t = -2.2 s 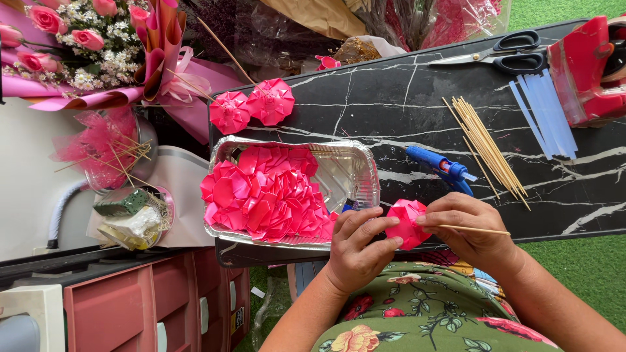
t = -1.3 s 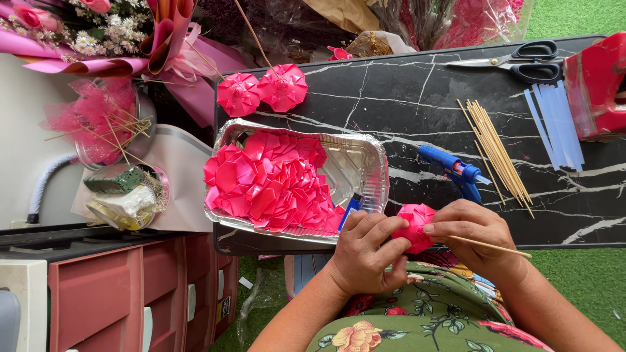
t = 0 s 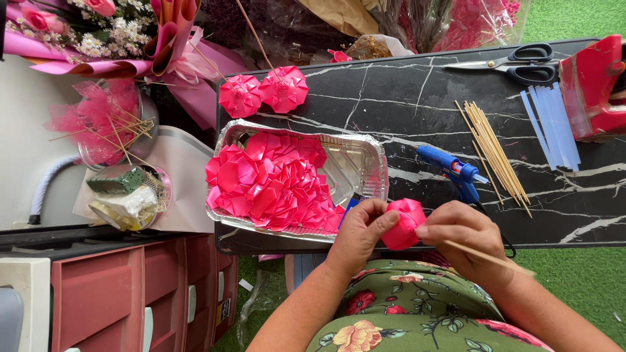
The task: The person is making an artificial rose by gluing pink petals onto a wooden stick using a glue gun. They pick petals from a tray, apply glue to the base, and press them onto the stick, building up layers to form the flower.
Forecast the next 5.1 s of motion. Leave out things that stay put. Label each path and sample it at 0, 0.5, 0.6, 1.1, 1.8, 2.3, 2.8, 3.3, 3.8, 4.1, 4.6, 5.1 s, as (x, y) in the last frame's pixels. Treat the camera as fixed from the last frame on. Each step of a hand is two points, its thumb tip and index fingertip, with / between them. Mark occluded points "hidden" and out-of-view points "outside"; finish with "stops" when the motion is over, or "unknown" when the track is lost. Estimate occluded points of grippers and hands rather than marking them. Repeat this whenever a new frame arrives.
pink ribbon rose on a wooden stick: (404, 224) (401, 216) (400, 215) (407, 215) (407, 223) (396, 227) (466, 220) (442, 218) (418, 215) stops
left hand: (396, 215)/(391, 215) (412, 228)/(404, 212) (412, 229)/(404, 213) (371, 229)/(370, 219) (386, 239)/(379, 203) (394, 221)/(383, 221) (297, 189)/(305, 217) (291, 199)/(298, 207) (305, 189)/(300, 190) (293, 184)/(288, 199) (293, 195)/(294, 191) (306, 181)/(307, 175)
right hand: (430, 236)/(417, 235) (426, 219)/(420, 216) (426, 221)/(420, 219) (433, 233)/(426, 231) (426, 253)/(419, 248) (421, 261)/(406, 255) (488, 197)/(479, 194) (482, 203)/(473, 200) (424, 225)/(421, 210) (444, 243)/(450, 209) (472, 224)/(479, 194) (445, 192)/(455, 177)

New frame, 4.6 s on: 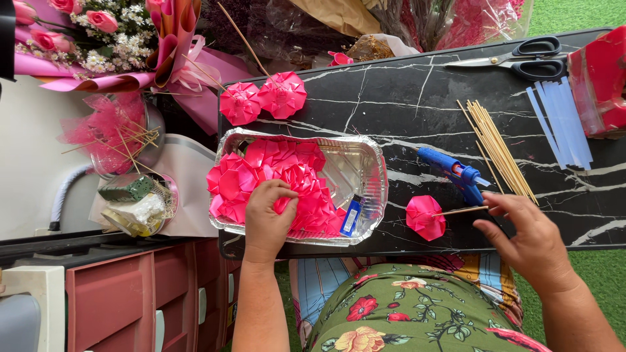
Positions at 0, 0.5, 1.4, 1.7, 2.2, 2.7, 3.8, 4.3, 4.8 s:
pink ribbon rose on a wooden stick: (425, 217) (425, 217) (425, 217) (425, 217) (425, 217) (425, 217) (425, 217) (427, 216) (410, 228)
blue hot glue gun: (453, 167) (454, 169) (456, 189) (453, 190) (448, 191) (452, 185) (463, 164) stops
pink ribbon petal: hidden (320, 194) (382, 182) (378, 181) (378, 183) (384, 189) (336, 184) (341, 206) (396, 226)
left hand: (295, 200)/(296, 197) (307, 186)/(308, 180) (377, 181)/(383, 174) (383, 194)/(383, 172) (381, 197)/(385, 172) (387, 203)/(386, 165) (336, 192)/(327, 161) (346, 211)/(339, 197) (394, 241)/(400, 241)
right hand: (479, 227)/(486, 195) (451, 193)/(462, 177) (460, 211)/(445, 201) (457, 212)/(444, 205) (453, 214)/(445, 208) (456, 206)/(448, 201) (464, 185)/(472, 164) (438, 216)/(435, 208) (432, 228)/(424, 225)

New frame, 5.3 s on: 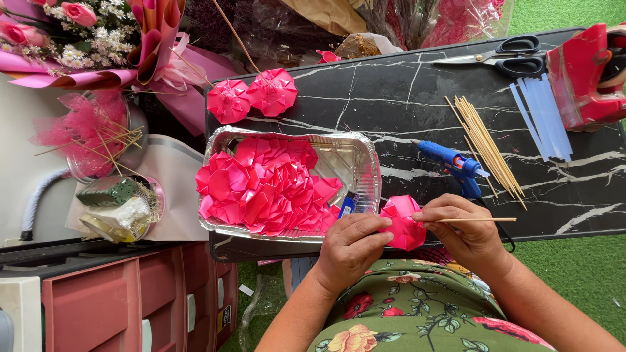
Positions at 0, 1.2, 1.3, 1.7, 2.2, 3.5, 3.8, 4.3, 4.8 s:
pink ribbon rose on a wooden stick: (403, 222) (397, 223) (396, 223) (392, 228) (387, 214) (407, 215) stops
left hand: (384, 235)/(393, 237) (397, 240)/(376, 199) (382, 228)/(371, 201) (387, 217)/(380, 224) (399, 240)/(383, 222) (315, 190)/(312, 190) (321, 185)/(319, 173) (324, 194)/(322, 182) (330, 196)/(326, 191)
right hand: (424, 220)/(417, 218) (421, 236)/(410, 235) (418, 239)/(408, 239) (408, 249)/(397, 249) (411, 228)/(401, 226) (423, 218)/(407, 212) (427, 228)/(419, 204) (476, 193)/(478, 181) (469, 187)/(473, 176)

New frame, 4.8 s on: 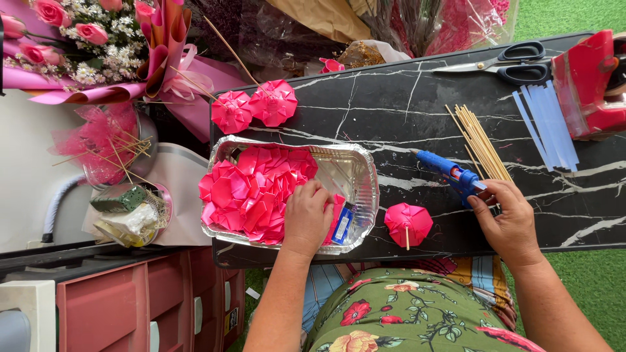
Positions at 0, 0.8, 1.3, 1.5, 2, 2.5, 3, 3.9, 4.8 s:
blue hot glue gun: (451, 172) (451, 173) (449, 172) (454, 173) (453, 191) (418, 208) (418, 206) (418, 212) (416, 213)
pink ribbon petal: (335, 203) (314, 199) (313, 205) (317, 203) (327, 199) (333, 200) (342, 209) (344, 196) (351, 195)
left hand: (332, 205)/(329, 200) (319, 200)/(318, 184) (328, 217)/(322, 212) (324, 208)/(324, 202) (327, 199)/(334, 188) (339, 199)/(340, 192) (345, 195)/(350, 205) (353, 205)/(353, 180) (357, 209)/(357, 184)
right hand: (473, 198)/(477, 187) (452, 200)/(465, 176) (447, 187)/(456, 171) (452, 187)/(458, 175) (454, 205)/(447, 191) (425, 222)/(422, 204) (424, 221)/(420, 205) (422, 225)/(423, 217) (419, 227)/(418, 216)

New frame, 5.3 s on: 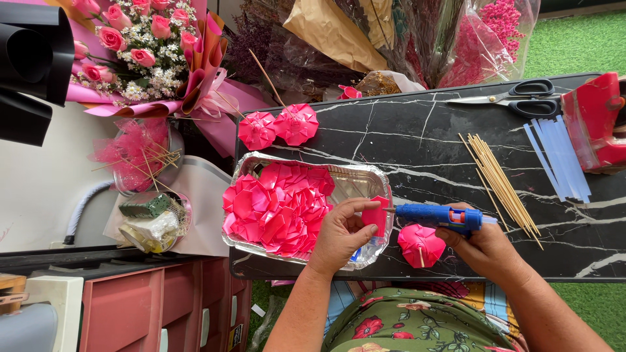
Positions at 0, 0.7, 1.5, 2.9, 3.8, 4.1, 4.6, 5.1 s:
pink ribbon rose on a wooden stick: (422, 244) (422, 244) (422, 244) (421, 251) (416, 250) (411, 256) (408, 238) (407, 247)
blue hot glue gun: (440, 216) (454, 195) stops
pink ribbon petal: (375, 215) (370, 215) (350, 213) (408, 250) hidden hidden hidden hidden
left hand: (378, 228)/(379, 205) (369, 222)/(373, 202) (351, 220)/(342, 190) (406, 263)/(415, 256) (408, 262)/(391, 230) (401, 245)/(398, 249) (412, 262)/(403, 248) (390, 248)/(387, 243)
right hand: (440, 232)/(436, 220) (449, 210)/(450, 199) (450, 250)/(453, 230) (443, 256)/(433, 250) (442, 267)/(430, 260) (437, 278)/(424, 269) (431, 258)/(424, 250) (429, 270)/(422, 263)

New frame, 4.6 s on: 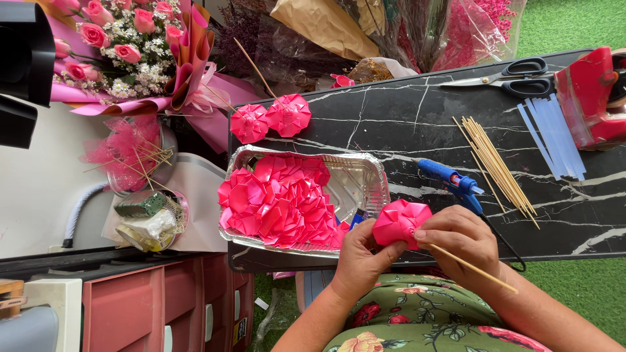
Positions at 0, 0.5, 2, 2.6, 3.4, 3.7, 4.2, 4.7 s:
pink ribbon rose on a wooden stick: (402, 224) (401, 233) (404, 227) (415, 224) stops
left hand: (407, 247)/(397, 234) (384, 235)/(381, 231) (386, 233)/(373, 213) (352, 222)/(354, 226) (231, 192)/(238, 203) (244, 191)/(239, 209) (244, 193)/(246, 190) (258, 194)/(252, 183)
right hand: (425, 242)/(417, 235) (423, 254)/(415, 248) (427, 232)/(420, 226) (433, 229)/(428, 223) (473, 247)/(479, 219) (502, 237)/(508, 206) (494, 224)/(496, 203) (486, 223)/(488, 204)

